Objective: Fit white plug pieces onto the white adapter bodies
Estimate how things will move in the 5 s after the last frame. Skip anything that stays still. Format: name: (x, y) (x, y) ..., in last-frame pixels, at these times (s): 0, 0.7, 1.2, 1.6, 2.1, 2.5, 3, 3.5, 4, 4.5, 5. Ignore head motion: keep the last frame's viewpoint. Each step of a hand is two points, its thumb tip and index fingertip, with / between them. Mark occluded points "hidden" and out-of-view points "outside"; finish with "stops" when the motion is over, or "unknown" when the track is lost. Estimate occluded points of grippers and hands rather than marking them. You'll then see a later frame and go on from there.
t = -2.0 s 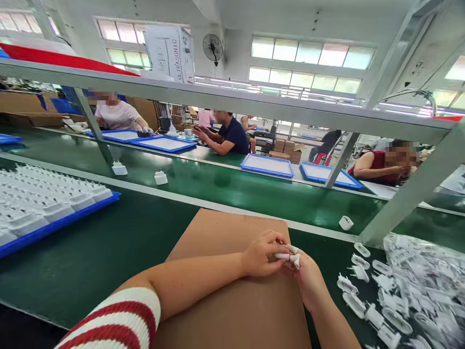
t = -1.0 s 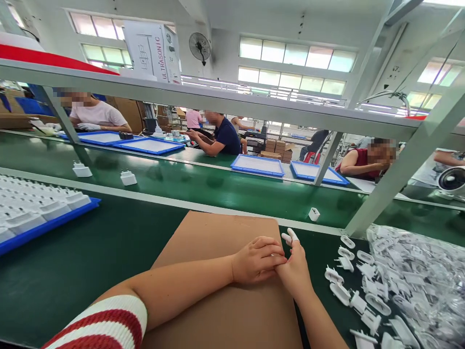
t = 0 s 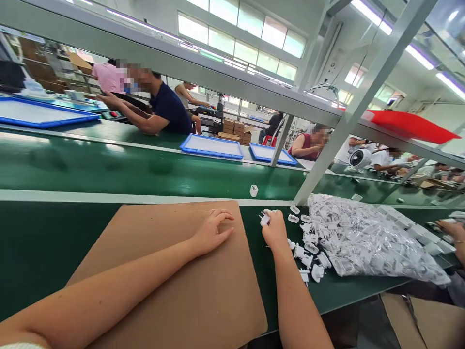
white two-pin plug piece: (264, 220) (249, 220) (248, 219) (234, 226) (212, 236) (211, 238) (225, 215) (211, 179) (189, 179) stops
white adapter body: (254, 191) (254, 191) (234, 197) (221, 241) (210, 241) (209, 242) (225, 219) (210, 184) (191, 186) stops
white two-pin plug piece: hidden hidden (281, 239) (281, 239) (281, 239) (281, 239) (275, 235) (269, 231) (240, 230) (242, 225) (240, 224)
left hand: (231, 228)/(234, 221) (240, 190)/(238, 179) (240, 205)/(234, 199) (231, 255)/(231, 234) (231, 249)/(225, 243) (229, 248)/(222, 241) (232, 226)/(227, 222) (217, 189)/(209, 180) (244, 242)/(244, 224) (240, 230)/(240, 219) (238, 230)/(234, 224)
right hand: (264, 224)/(262, 212) (247, 220)/(248, 214) (243, 220)/(245, 215) unknown

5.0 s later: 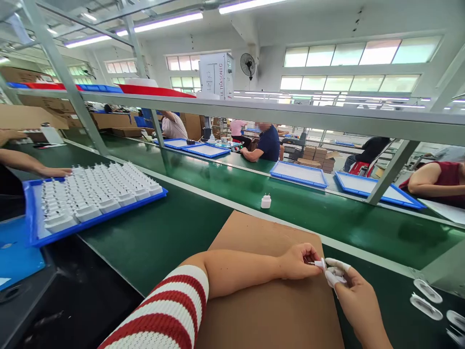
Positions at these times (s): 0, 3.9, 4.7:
white two-pin plug piece: (322, 265) (348, 271) (338, 268)
left hand: (323, 273)/(318, 263) (330, 285)/(318, 281) (330, 262)/(326, 269)
right hand: (330, 276)/(327, 261) (330, 263)/(331, 249) (327, 266)/(331, 254)

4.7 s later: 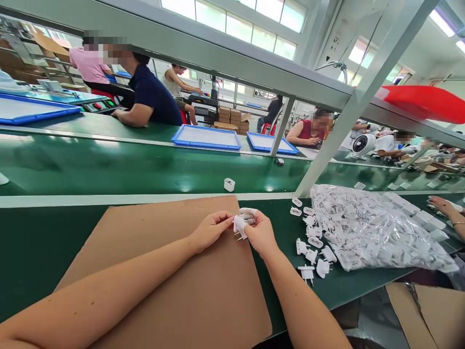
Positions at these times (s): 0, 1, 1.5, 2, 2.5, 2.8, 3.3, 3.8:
white two-pin plug piece: (239, 225) (237, 239) (195, 235) (193, 238) (205, 209) (199, 178) (184, 175) (184, 175)
white adapter body: (230, 184) (222, 218) (228, 236) (224, 238) (218, 209) (202, 181) (185, 181) (185, 181)
white two-pin plug piece: hidden hidden hidden hidden (242, 233) (248, 227) (250, 215) (238, 221)
left hand: (239, 219)/(239, 225) (231, 225)/(228, 218) (232, 245)/(230, 240) (233, 243)/(231, 240) (227, 215)/(223, 213) (209, 184)/(205, 180) (234, 220)/(233, 204) (234, 219)/(233, 223)
right hand: (238, 223)/(242, 210) (239, 234)/(236, 231) (238, 235)/(226, 230) (238, 236)/(229, 236) (241, 230)/(239, 214) (244, 230)/(245, 218) (245, 213)/(249, 212) (231, 218)/(238, 219)

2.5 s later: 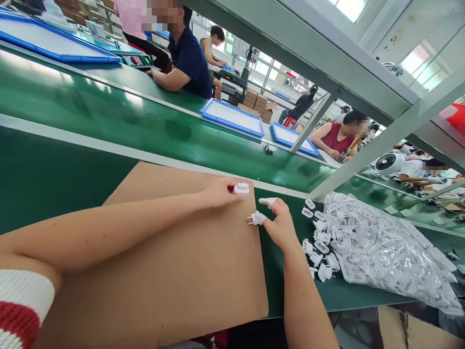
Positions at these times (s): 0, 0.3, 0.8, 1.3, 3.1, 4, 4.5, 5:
white two-pin plug piece: (242, 186) (229, 156) (224, 149) (224, 149) hidden hidden hidden hidden
white adapter body: (240, 191) (227, 160) (224, 155) (224, 155) hidden hidden hidden hidden
white two-pin plug piece: (256, 219) (262, 215) (267, 205) (255, 207) (244, 219) (250, 225) (253, 226) (248, 227)
left hand: (245, 198)/(241, 195) (231, 164)/(227, 160) (250, 205)/(251, 190) (252, 204)/(248, 208) (252, 204)/(254, 194) unknown
right hand: (256, 216)/(257, 201) (258, 217)/(261, 206) (264, 201)/(266, 202) (251, 202)/(255, 205) (253, 219)/(249, 209) (251, 220)/(257, 217) (253, 210)/(264, 217) (256, 225)/(259, 218)

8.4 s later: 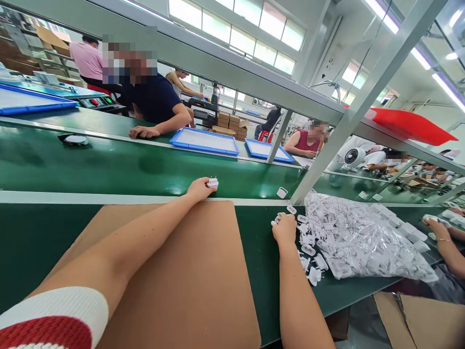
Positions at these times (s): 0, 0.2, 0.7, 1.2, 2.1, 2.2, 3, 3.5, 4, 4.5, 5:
white two-pin plug piece: (213, 180) (208, 179) (232, 230) (228, 226) (209, 181) (205, 181) (176, 178) stops
white adapter body: (212, 185) (208, 184) (227, 236) (218, 228) (207, 185) (204, 186) (177, 185) stops
white two-pin plug piece: (277, 220) (272, 219) (260, 222) (239, 226) (261, 227) (259, 226) (241, 233) (235, 226) (228, 232) (221, 237) (221, 238)
white adapter body: (282, 193) (282, 193) (282, 193) (282, 193) (282, 193) (282, 193) (239, 193) (214, 240) (211, 241) (206, 243) (208, 244)
left hand: (218, 190)/(214, 186) (215, 189)/(211, 185) (236, 241)/(233, 238) (230, 234)/(228, 236) (211, 187)/(207, 181) (210, 187)/(203, 178) (233, 197)/(234, 186) (227, 250)/(227, 231) (225, 248)/(225, 241) (224, 248)/(221, 247) (224, 248)/(218, 250)
right hand: (277, 223)/(278, 215) (273, 223)/(271, 217) (230, 234)/(229, 227) (235, 231)/(240, 227) (261, 230)/(259, 225) (260, 228)/(258, 225) (242, 234)/(238, 229) (234, 229)/(238, 217) (229, 233)/(227, 229) (233, 238)/(226, 242) (233, 240)/(228, 243)

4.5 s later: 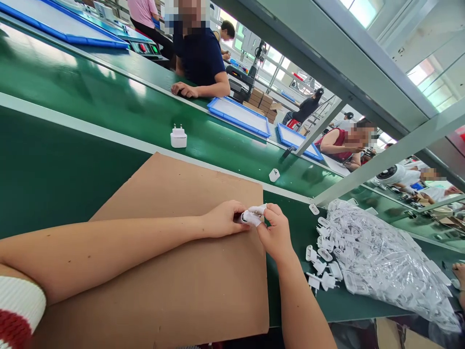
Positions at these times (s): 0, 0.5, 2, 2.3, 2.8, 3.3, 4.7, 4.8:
white two-pin plug piece: (249, 216) (246, 218) (249, 220) (260, 226) (262, 156) (232, 145) stops
white adapter body: (243, 219) (242, 221) (244, 223) (255, 228) (259, 162) (229, 152) stops
white adapter body: (274, 175) (274, 175) (274, 175) (274, 175) (274, 175) hidden (260, 226) (259, 225)
white two-pin plug piece: (314, 208) (314, 208) (314, 208) (314, 208) (306, 209) (296, 209) (266, 211) (264, 212)
left hand: (250, 227)/(246, 226) (251, 228)/(243, 227) (250, 229)/(244, 226) (251, 230)/(245, 226) (259, 173)/(256, 169) (231, 159)/(226, 133) (248, 230)/(244, 221) (248, 229)/(244, 223)
right hand: (260, 221)/(253, 223) (260, 223)/(255, 224) (260, 223)/(253, 222) (258, 224)/(253, 223) (299, 201)/(311, 201) (299, 208)/(301, 210) (267, 210)/(263, 208) (264, 211)/(261, 209)

